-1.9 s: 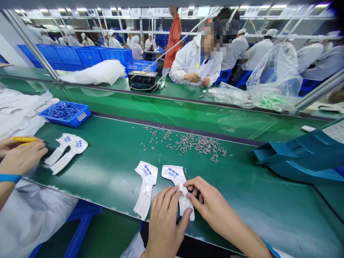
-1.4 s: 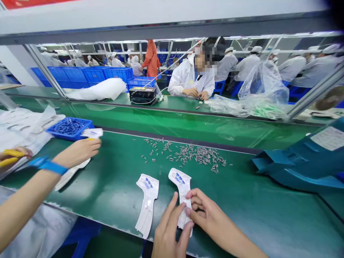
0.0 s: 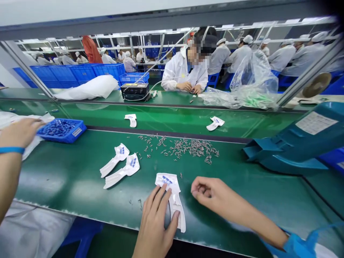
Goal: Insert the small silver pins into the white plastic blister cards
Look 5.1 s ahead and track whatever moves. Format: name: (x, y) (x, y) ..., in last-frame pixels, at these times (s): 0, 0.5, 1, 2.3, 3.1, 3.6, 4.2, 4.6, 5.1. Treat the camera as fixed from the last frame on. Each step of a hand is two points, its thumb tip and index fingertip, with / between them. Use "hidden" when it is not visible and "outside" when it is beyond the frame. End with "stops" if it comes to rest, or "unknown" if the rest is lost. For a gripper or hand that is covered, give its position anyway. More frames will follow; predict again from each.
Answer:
left hand: (174, 211)/(173, 190) (177, 213)/(175, 192) (177, 212)/(175, 192) (176, 213)/(177, 207) (179, 191)/(181, 183) (169, 199)/(173, 195) (184, 215)/(175, 189) (189, 220)/(176, 188) (187, 217)/(175, 185)
right hand: (195, 192)/(193, 195) (180, 204)/(179, 209) (179, 204)/(178, 207) (184, 175)/(177, 172) (180, 181)/(180, 183) (183, 189)/(182, 195) (180, 198)/(180, 206) (179, 199)/(178, 205) (180, 198)/(180, 198)

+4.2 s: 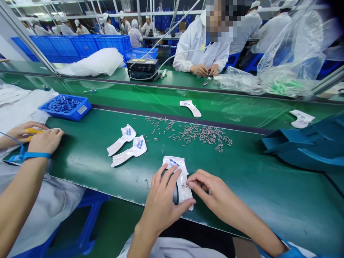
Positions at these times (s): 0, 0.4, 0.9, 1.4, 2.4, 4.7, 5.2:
white plastic blister card: (182, 179) (180, 177) (181, 177) (176, 166) (195, 153) (256, 113) (256, 113)
left hand: (190, 198)/(182, 173) (194, 202)/(183, 172) (192, 199)/(182, 169) (180, 181)/(177, 181) (201, 166)/(197, 168) unknown
right hand: (188, 182)/(187, 189) (186, 183)/(185, 188) (187, 182)/(186, 182) (188, 172)/(182, 169) (199, 161)/(191, 172) (231, 141)/(228, 142) (237, 143)/(231, 144)

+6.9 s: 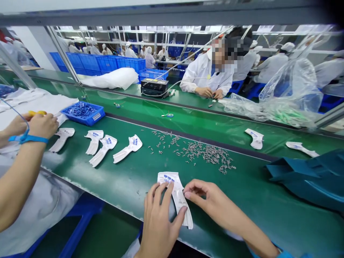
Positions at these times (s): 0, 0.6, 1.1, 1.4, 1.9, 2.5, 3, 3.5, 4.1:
left hand: (179, 205)/(176, 186) (186, 212)/(178, 189) (186, 214)/(179, 190) (186, 213)/(179, 190) (186, 213)/(178, 191) (181, 214)/(187, 215) (183, 212)/(181, 199) (185, 218)/(183, 203) (185, 220)/(184, 203)
right hand: (182, 192)/(183, 198) (181, 200)/(184, 208) (182, 201)/(185, 205) (182, 201)/(185, 199) (196, 166)/(195, 167) (184, 213)/(190, 219) (183, 203)/(186, 210) (184, 200)/(187, 209) (182, 202)/(185, 190)

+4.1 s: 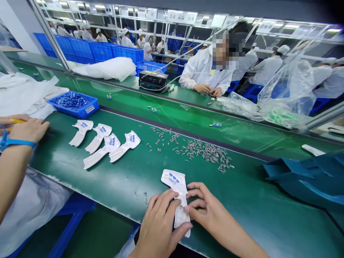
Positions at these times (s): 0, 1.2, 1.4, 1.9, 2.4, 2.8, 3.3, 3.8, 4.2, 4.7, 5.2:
white plastic blister card: (180, 195) (298, 147) stops
white plastic blister card: (127, 145) (127, 145) (127, 145) (143, 161) (189, 196) (190, 194) (189, 193) (194, 197) stops
white plastic blister card: (105, 150) (105, 150) (105, 150) (122, 166) (160, 190) (161, 189) (159, 190) stops
left hand: (185, 220)/(184, 204) (175, 174)/(181, 172) (172, 181)/(178, 175) (133, 180)/(137, 166) (184, 224)/(187, 204) (195, 221)/(195, 201) (194, 221)/(194, 201) (154, 150)/(154, 149) (158, 158)/(162, 158) (195, 208)/(204, 206) (191, 214)/(195, 196)
right hand: (183, 203)/(185, 189) (179, 170)/(177, 173) (179, 176)/(178, 181) (191, 189)/(191, 194) (195, 201)/(193, 207) (192, 201)/(194, 209) (191, 201)/(192, 202) (207, 196)/(206, 204) (208, 201)/(206, 206) (202, 196)/(197, 203) (196, 206)/(198, 213)

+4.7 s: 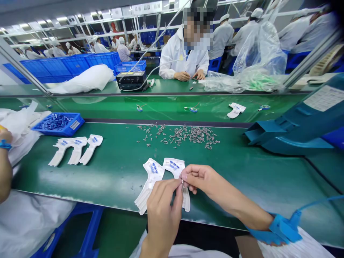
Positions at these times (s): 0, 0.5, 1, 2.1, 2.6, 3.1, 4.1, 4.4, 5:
white plastic blister card: (180, 177) (178, 178) (178, 177) (173, 174) (182, 151) (276, 99) stops
white plastic blister card: (151, 181) (151, 181) (151, 181) (151, 181) (151, 181) (151, 181) (165, 175) (162, 168) (162, 168)
small silver pin: hidden hidden hidden hidden hidden hidden (204, 151) (186, 162) (187, 164)
left hand: (178, 188)/(184, 183) (181, 194)/(180, 178) (183, 197)/(181, 180) (179, 194)/(177, 177) (173, 199)/(170, 181) (144, 192)/(147, 182) (172, 179)/(175, 170) (186, 164)/(188, 162) (185, 163)/(189, 162)
right hand: (179, 176)/(181, 183) (184, 186)/(187, 191) (187, 186)/(192, 192) (180, 184)/(182, 176) (184, 156)/(182, 160) (209, 119)/(205, 120) (205, 151)/(204, 152) (188, 161)/(187, 162) (187, 163)/(188, 167)

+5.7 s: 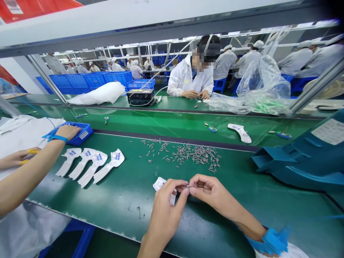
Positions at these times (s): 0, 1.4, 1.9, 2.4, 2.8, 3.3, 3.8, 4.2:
white plastic blister card: (163, 188) hidden hidden hidden (181, 200) stops
small silver pin: (188, 187) outside hidden hidden hidden hidden hidden hidden
right hand: (188, 190)/(190, 190) outside (218, 146)/(213, 146) (221, 150)/(217, 150) (199, 173)/(201, 178) (181, 194)/(186, 205) (186, 207)/(189, 216) (184, 207)/(191, 215)

